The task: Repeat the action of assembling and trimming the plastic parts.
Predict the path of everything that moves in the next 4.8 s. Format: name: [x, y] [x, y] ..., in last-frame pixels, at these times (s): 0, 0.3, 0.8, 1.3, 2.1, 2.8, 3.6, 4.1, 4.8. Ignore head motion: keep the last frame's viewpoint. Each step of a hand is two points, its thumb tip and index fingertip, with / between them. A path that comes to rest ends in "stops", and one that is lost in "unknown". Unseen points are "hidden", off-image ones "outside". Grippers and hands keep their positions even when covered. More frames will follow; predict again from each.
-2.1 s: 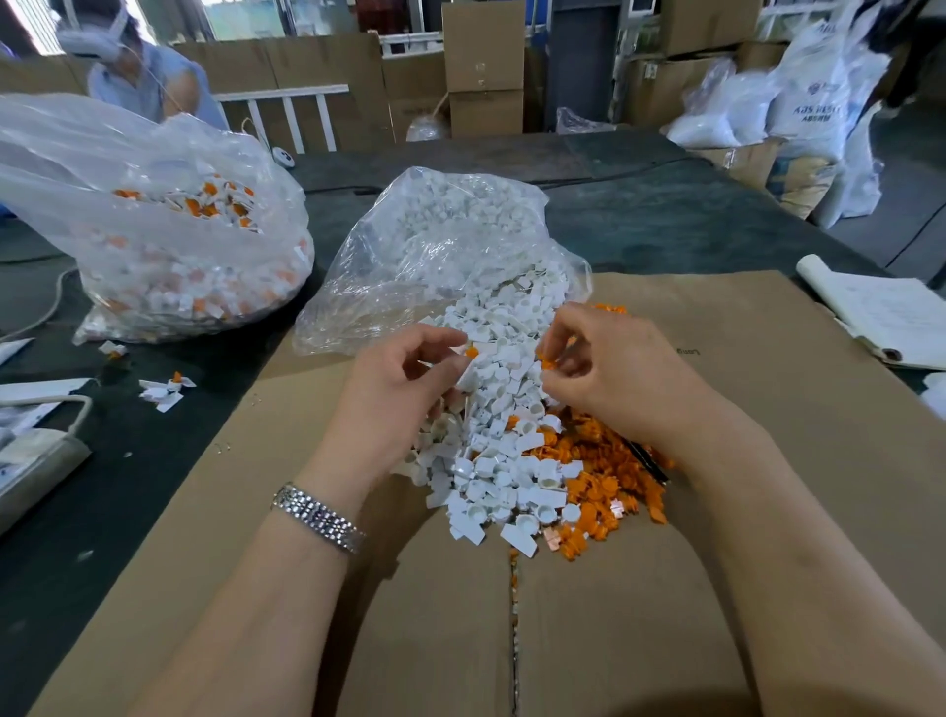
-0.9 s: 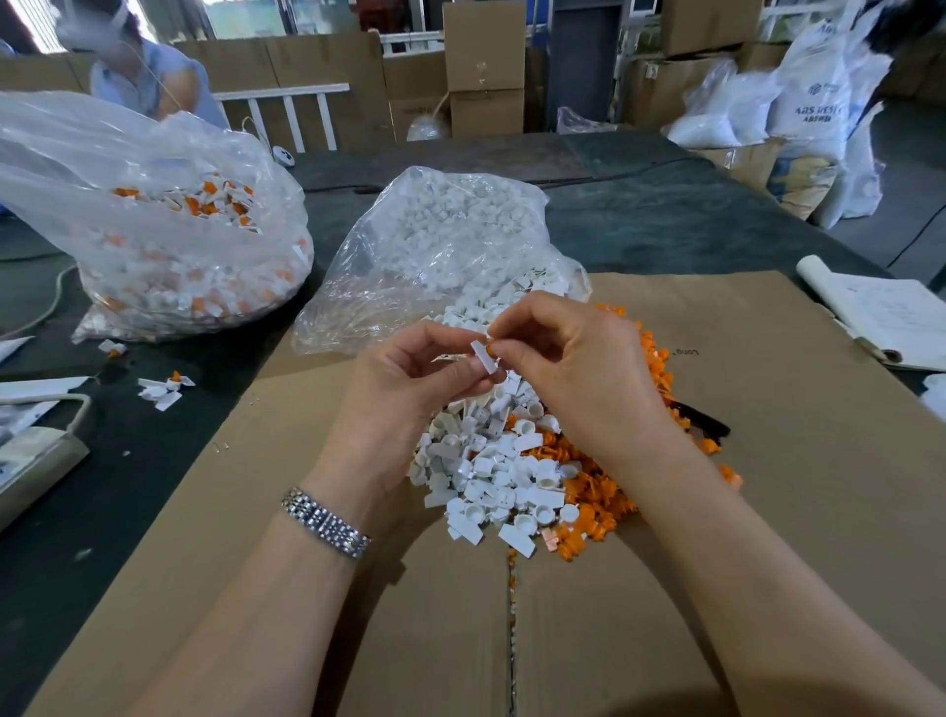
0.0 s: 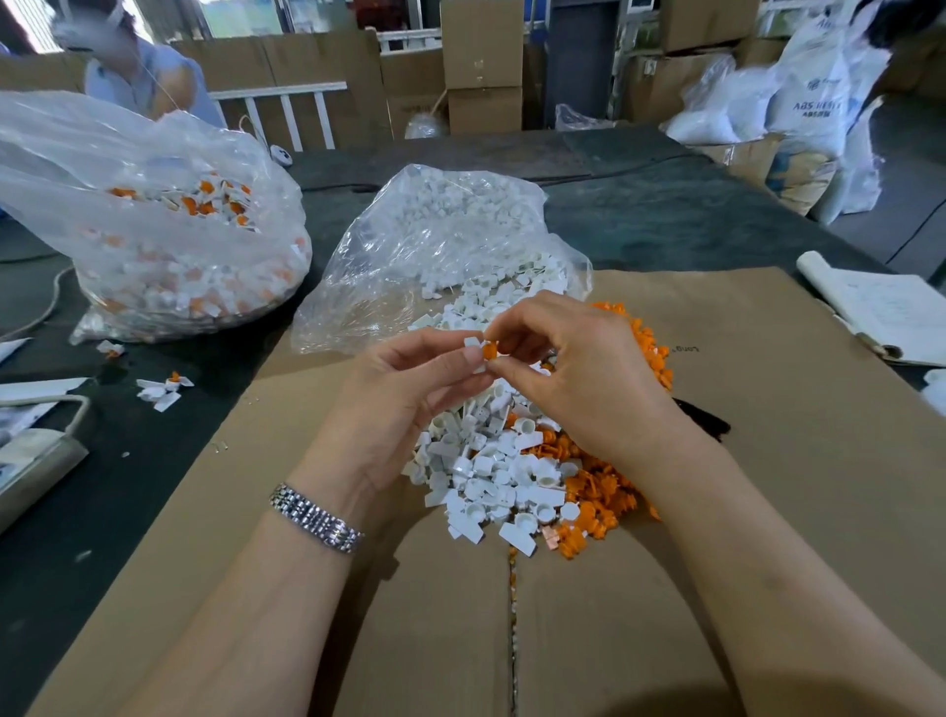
pliers with red and black handles: [695, 415] [695, 415] [695, 415] [595, 366] [523, 386] [571, 325] [608, 378] [677, 405] [677, 405]
small white plastic part: [473, 347] [473, 350] [479, 366] [462, 350] [462, 343] [389, 339] [125, 420] stops
small orange plastic part: [489, 350] [486, 353] [481, 355] [468, 341] [465, 334] [397, 335] [114, 427] stops
small white plastic part: hidden hidden hidden hidden hidden hidden hidden [414, 395] [505, 373]
left hand: [481, 357]/[485, 341] [476, 363]/[477, 355] [479, 362]/[475, 357] [468, 349]/[463, 345] [465, 344]/[456, 346] [372, 335]/[383, 340] [365, 429]/[353, 425] [401, 387]/[404, 371] [483, 378]/[491, 356]
right hand: [492, 359]/[493, 338] [491, 362]/[486, 339] [534, 347]/[556, 321] [578, 385]/[621, 393] [486, 380]/[524, 433] [544, 341]/[575, 375] [578, 392]/[621, 359] [570, 490]/[584, 477] [600, 438]/[587, 436]

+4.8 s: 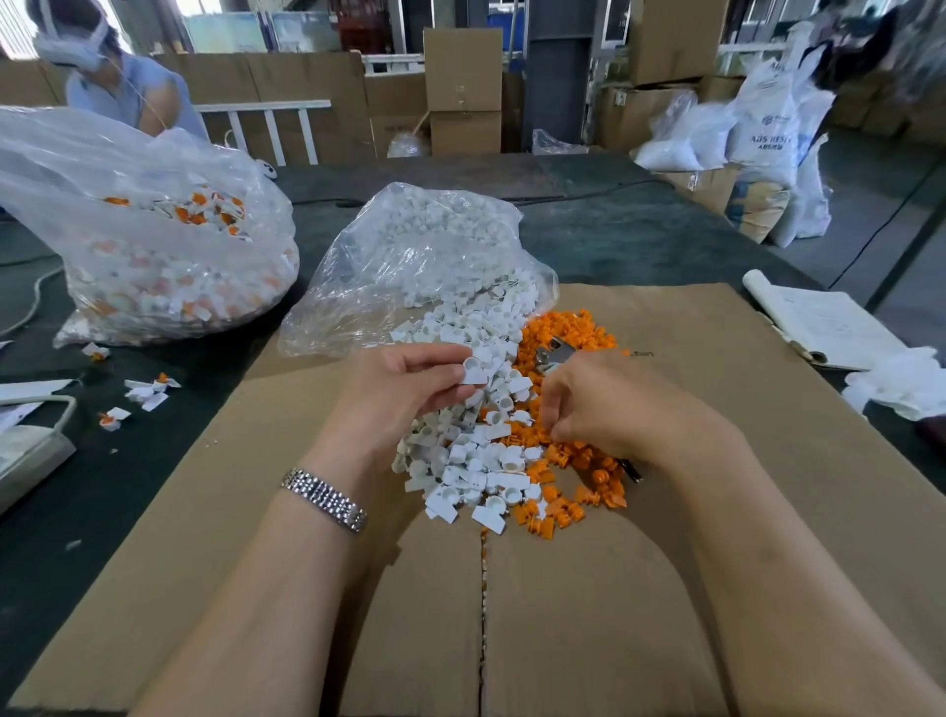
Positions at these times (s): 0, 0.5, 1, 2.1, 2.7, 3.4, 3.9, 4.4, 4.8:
pliers with red and black handles: [559, 356] [559, 356] [559, 356] [559, 356] [559, 356] [559, 356] [559, 356] [559, 356] [566, 385]
small white plastic part: [477, 371] [467, 385] [466, 389] [465, 370] [456, 355] [454, 364] [454, 369] [455, 378] [444, 369]
left hand: [457, 375]/[465, 355] [457, 391]/[464, 371] [456, 391]/[465, 370] [459, 395]/[461, 343] [458, 367]/[463, 346] [451, 374]/[451, 362] [455, 381]/[452, 375] [454, 377]/[449, 372] [443, 366]/[431, 356]
right hand: [561, 429]/[550, 427] [471, 365]/[464, 350] [468, 369]/[467, 362] [479, 356]/[479, 356] [464, 367]/[479, 364] [461, 375]/[464, 353] [461, 382]/[463, 362] [472, 375]/[476, 345] [556, 393]/[593, 393]

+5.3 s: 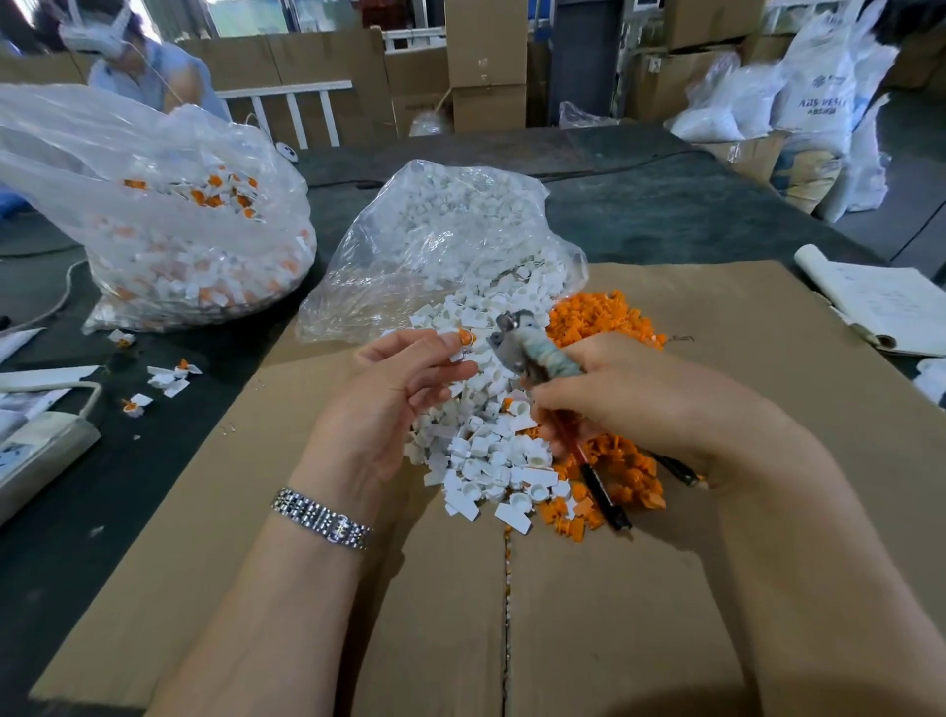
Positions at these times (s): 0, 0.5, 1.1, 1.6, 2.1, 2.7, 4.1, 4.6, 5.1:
pliers with red and black handles: [559, 377] [525, 386] [520, 384] [642, 354] [613, 374] [744, 428] stops
small white plastic part: [460, 346] [459, 349] [455, 353] [223, 397] [81, 464] stops
small orange plastic part: [466, 337] [464, 340] [459, 341] [225, 409] [91, 472] stops
small white plastic part: hidden hidden hidden hidden hidden [487, 360] [513, 368] stops
left hand: [462, 338]/[451, 332] [466, 342]/[456, 341] [452, 341]/[450, 341] [336, 379]/[344, 360] [369, 372]/[373, 371] [473, 373]/[483, 349] [508, 374]/[526, 357] [506, 370]/[522, 350] [503, 376]/[521, 360]
right hand: [538, 395]/[543, 415] [491, 385]/[521, 418] [472, 373]/[523, 423] [608, 365]/[652, 384] [575, 369]/[602, 340] [564, 362]/[573, 363] [532, 362]/[523, 352] [526, 362]/[520, 350] [529, 376]/[511, 336]

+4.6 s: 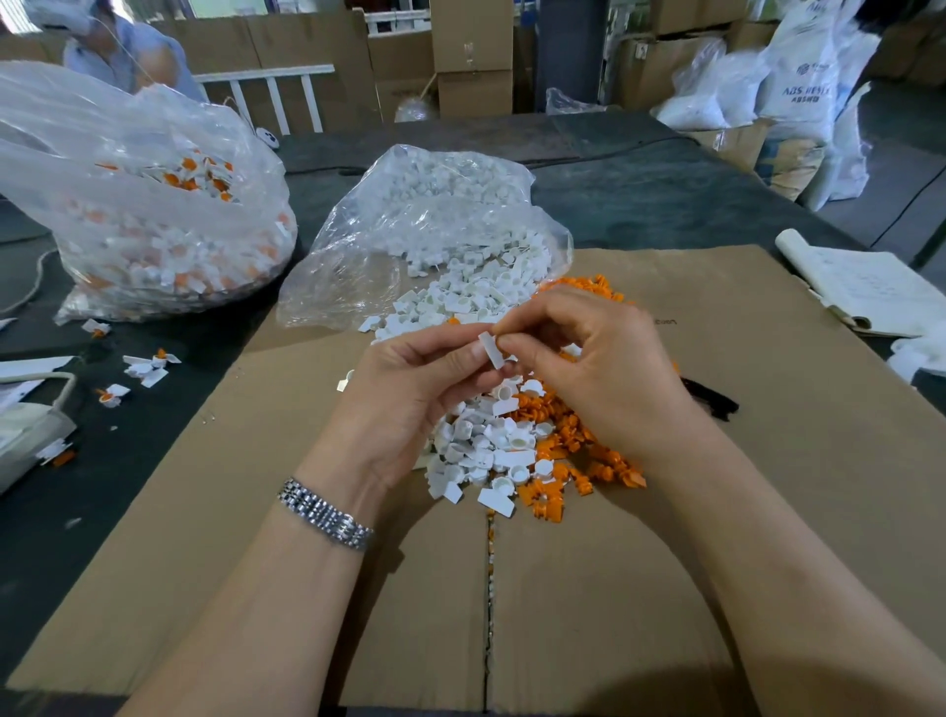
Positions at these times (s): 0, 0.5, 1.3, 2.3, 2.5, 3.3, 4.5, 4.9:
pliers with red and black handles: [704, 395] [704, 395] [704, 395] [595, 322] [541, 366] [517, 381] [594, 358] [660, 380]
small white plastic part: [491, 350] [487, 349] [502, 357] [458, 333] [456, 328] [460, 352] [215, 402] [215, 402]
small orange plastic part: [500, 346] [503, 342] [511, 355] [464, 322] [458, 318] [464, 341] [205, 396] [205, 396]
small white plastic part: hidden hidden hidden hidden hidden hidden [361, 397] [364, 374]
left hand: [487, 350]/[502, 330] [484, 356]/[502, 340] [500, 368]/[492, 366] [468, 330]/[462, 330] [464, 325]/[456, 328] [469, 351]/[458, 357] [390, 399]/[367, 398] [380, 377]/[367, 372]
right hand: [506, 342]/[501, 330] [509, 356]/[491, 315] [508, 367]/[502, 339] [566, 336]/[565, 341] [531, 387]/[525, 402] [480, 384]/[522, 421] [562, 360]/[609, 343] [549, 456]/[564, 434]

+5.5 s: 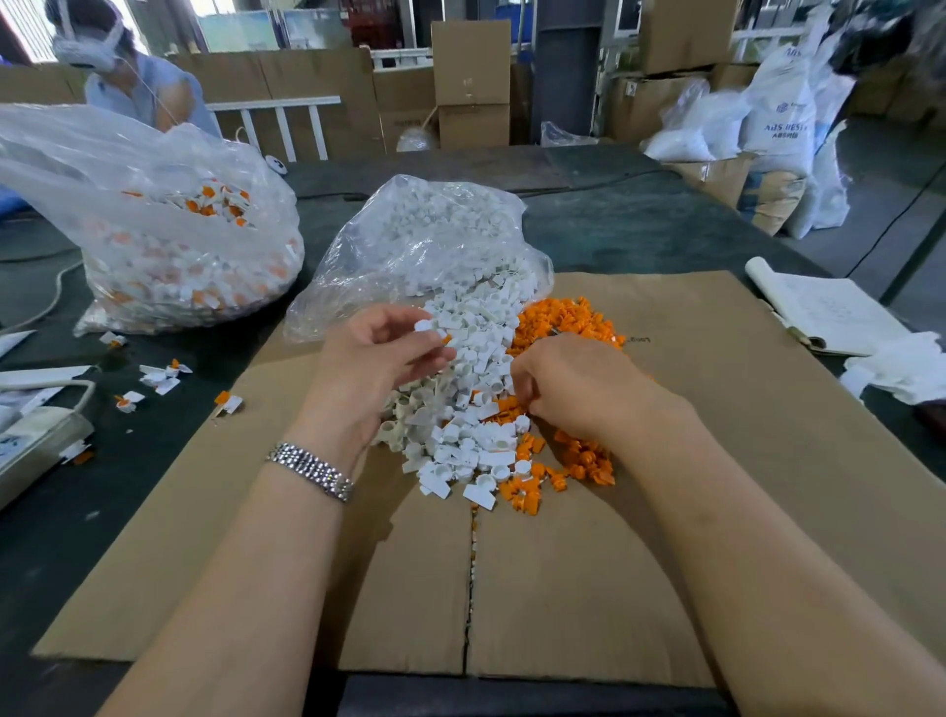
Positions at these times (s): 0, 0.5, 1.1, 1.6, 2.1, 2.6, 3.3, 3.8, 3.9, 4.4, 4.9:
pliers with red and black handles: [621, 386] [621, 386] [621, 386] [621, 386] [621, 386] [621, 386] [578, 321] [494, 373] [486, 371] [471, 367] [543, 344]
small white plastic part: [429, 328] [450, 346] [454, 346] [452, 336] [451, 345] [449, 351] [442, 349] [441, 346] [440, 345] [439, 347] [443, 354]
small orange plastic part: hidden [488, 344] [463, 335] [461, 337] [463, 348] [461, 355] [448, 343] [444, 337] [443, 336] [442, 339] [446, 343]
left hand: [434, 340]/[428, 322] [447, 353]/[453, 335] [450, 353]/[466, 335] [453, 346]/[462, 336] [453, 358]/[453, 346] [458, 363]/[451, 361] [451, 348]/[448, 351] [445, 340]/[443, 346] [443, 341]/[439, 347] [442, 347]/[438, 354] [431, 345]/[441, 360]
right hand: [547, 391]/[525, 395] [495, 336]/[497, 338] [475, 328]/[473, 330] [467, 339]/[479, 346] [468, 356]/[457, 335] [460, 368]/[457, 343] [563, 326]/[579, 359] [466, 374]/[496, 407] [460, 370]/[497, 406] [442, 363]/[493, 404] [525, 344]/[563, 374]

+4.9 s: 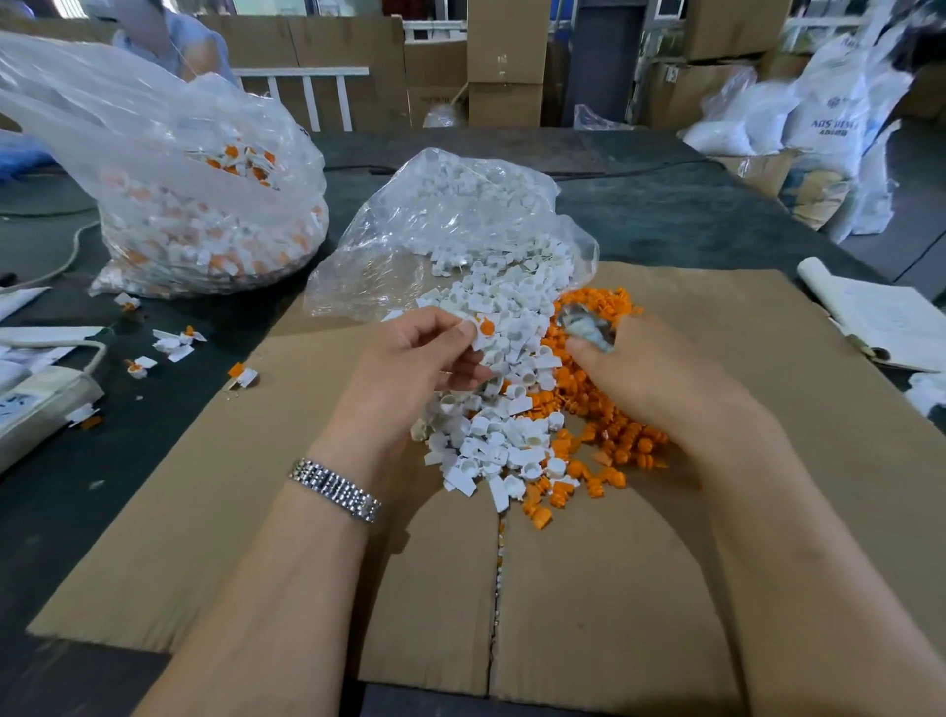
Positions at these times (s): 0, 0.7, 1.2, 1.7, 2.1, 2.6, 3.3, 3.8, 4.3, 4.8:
pliers with red and black handles: [594, 334] [722, 418] stops
small white plastic part: [482, 339] [256, 394] [228, 417] stops
small orange plastic part: [486, 327] [260, 408] [236, 425] stops
small white plastic part: hidden hidden hidden hidden hidden [497, 364] [508, 351] [498, 332] [503, 337] [503, 351]
left hand: [466, 328]/[476, 344] [347, 330]/[356, 321] [364, 373]/[376, 382] [445, 339]/[466, 319] [475, 355]/[493, 338] [475, 359]/[508, 338] [507, 365]/[508, 325] [502, 347]/[506, 320] [500, 342]/[512, 333] [507, 359]/[497, 357]
right hand: [567, 334]/[607, 370] [555, 382]/[565, 372] [549, 395]/[547, 384] [547, 392]/[536, 385] [523, 345]/[519, 334] [526, 355]/[514, 348] [534, 339]/[524, 337] [521, 338]/[515, 317] [511, 354]/[519, 330] [501, 366]/[508, 345]

